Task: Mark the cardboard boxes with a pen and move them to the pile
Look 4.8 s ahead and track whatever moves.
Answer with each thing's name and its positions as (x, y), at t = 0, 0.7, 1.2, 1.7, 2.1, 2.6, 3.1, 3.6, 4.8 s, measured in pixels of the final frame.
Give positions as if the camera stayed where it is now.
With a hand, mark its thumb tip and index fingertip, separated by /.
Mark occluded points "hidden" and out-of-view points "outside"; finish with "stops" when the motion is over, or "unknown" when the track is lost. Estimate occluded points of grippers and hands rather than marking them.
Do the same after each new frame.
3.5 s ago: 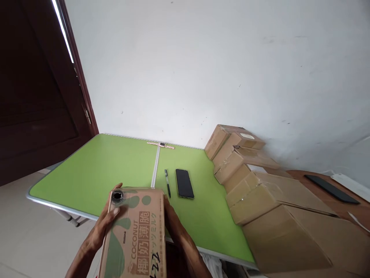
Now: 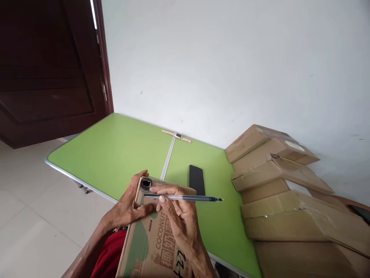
green-printed coconut cardboard box: (153, 232) (156, 230) (156, 232) (155, 234) (159, 230) (161, 221) (161, 223) (160, 225) hidden
black and silver pen: (183, 198) (206, 217) (182, 208) (177, 211) (212, 177) (172, 167) stops
black smartphone: (197, 181) (197, 181) (197, 181) (197, 181) (197, 181) (197, 181) (197, 181) (206, 188) (173, 231)
right hand: (161, 198)/(156, 196) (194, 206)/(187, 207) (172, 203)/(168, 198) (166, 206)/(162, 202) (198, 170)/(193, 165) (166, 175)/(167, 170) (189, 183)/(200, 183) (199, 192)/(201, 190) (186, 219)/(152, 213)

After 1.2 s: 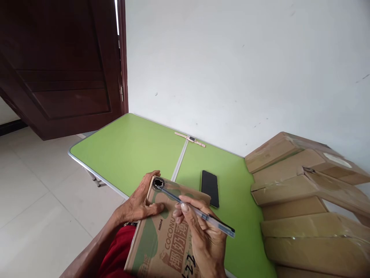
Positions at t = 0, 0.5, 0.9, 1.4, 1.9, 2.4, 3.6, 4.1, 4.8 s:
green-printed coconut cardboard box: (165, 232) (164, 233) (169, 230) (173, 221) (172, 224) (172, 226) hidden (179, 241) (179, 233)
black and silver pen: (195, 210) (189, 212) (229, 183) (184, 170) stops
black smartphone: (210, 188) (210, 188) (210, 188) (210, 188) (210, 188) (220, 194) (175, 218) (253, 185) (217, 187)
left hand: (163, 206)/(160, 174) (162, 206)/(161, 173) (163, 204)/(159, 173) (164, 199)/(159, 173) stops
right hand: (183, 204)/(179, 199) (178, 207)/(173, 202) (214, 175)/(208, 168) (177, 177)/(178, 172) (201, 188)/(214, 189) (213, 198)/(214, 197) (199, 222)/(163, 212) (273, 187)/(252, 187) (222, 185)/(220, 188)

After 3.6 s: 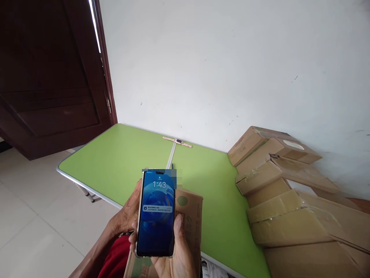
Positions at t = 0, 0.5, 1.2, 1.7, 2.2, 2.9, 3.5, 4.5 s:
green-printed coconut cardboard box: hidden (162, 236) (161, 233) (161, 233) (156, 215) (124, 140) (132, 123) (129, 117)
black smartphone: (157, 213) (227, 176) (205, 185) stops
right hand: (178, 213)/(148, 210) (241, 175)/(228, 178) (209, 182)/(208, 185) (203, 184)/(207, 185) unknown

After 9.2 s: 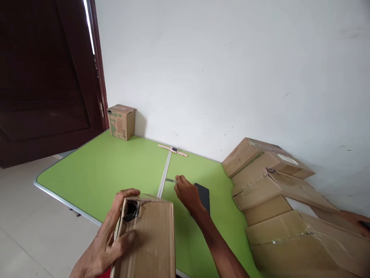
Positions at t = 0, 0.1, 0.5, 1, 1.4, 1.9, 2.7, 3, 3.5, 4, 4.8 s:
plain cardboard box with corner hole: (146, 237) (148, 242) (154, 259) (149, 262) (146, 261) (144, 252) (148, 242) (151, 248) (149, 256) outside outside
black and silver pen: (172, 181) (205, 178) (207, 274) (172, 269) (198, 265) (185, 172) (177, 194) stops
black smartphone: (203, 198) (203, 198) (203, 198) (203, 198) (203, 198) (203, 198) (203, 198) (203, 201) (225, 243) hidden hidden
left hand: (130, 229)/(133, 196) (132, 232)/(135, 196) (144, 245)/(148, 203) (139, 246)/(145, 203) (136, 244)/(140, 201) (128, 234)/(132, 200) (133, 227)/(134, 198) (135, 230)/(135, 199) (137, 232)/(139, 198) (140, 253)/(147, 200) (135, 269)/(144, 202)
right hand: (176, 177)/(177, 184) (190, 175)/(189, 181) (185, 240)/(181, 231) (161, 245)/(158, 241) (171, 238)/(165, 239) (184, 169)/(175, 166) (191, 194)/(198, 190) (191, 202)/(207, 201) (210, 230)/(204, 224) (196, 251)/outside (192, 259)/(127, 265)

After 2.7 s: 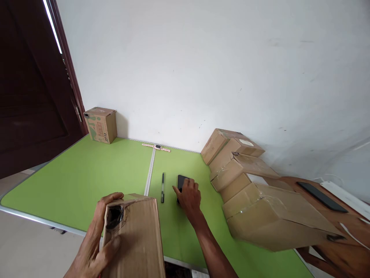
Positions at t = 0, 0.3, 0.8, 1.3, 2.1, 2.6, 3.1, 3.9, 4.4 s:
plain cardboard box with corner hole: (134, 238) (137, 242) (136, 250) (114, 277) outside (131, 258) (132, 253) (126, 231) (120, 196)
black smartphone: (183, 188) (184, 190) (198, 220) hidden hidden (203, 220) (190, 210) (177, 199) (177, 199)
left hand: (117, 227)/(117, 199) (119, 230)/(119, 200) (121, 230)/(123, 198) (123, 247)/(130, 198) (119, 264)/(128, 202) (117, 231)/(122, 198) (119, 226)/(123, 195) (97, 223)/(111, 191) (77, 181)/(77, 169)
right hand: (175, 186)/(181, 181) (176, 193)/(190, 190) (191, 213)/(187, 210) (172, 231)/outside (170, 240)/(112, 263) (209, 205)/(195, 205) unknown

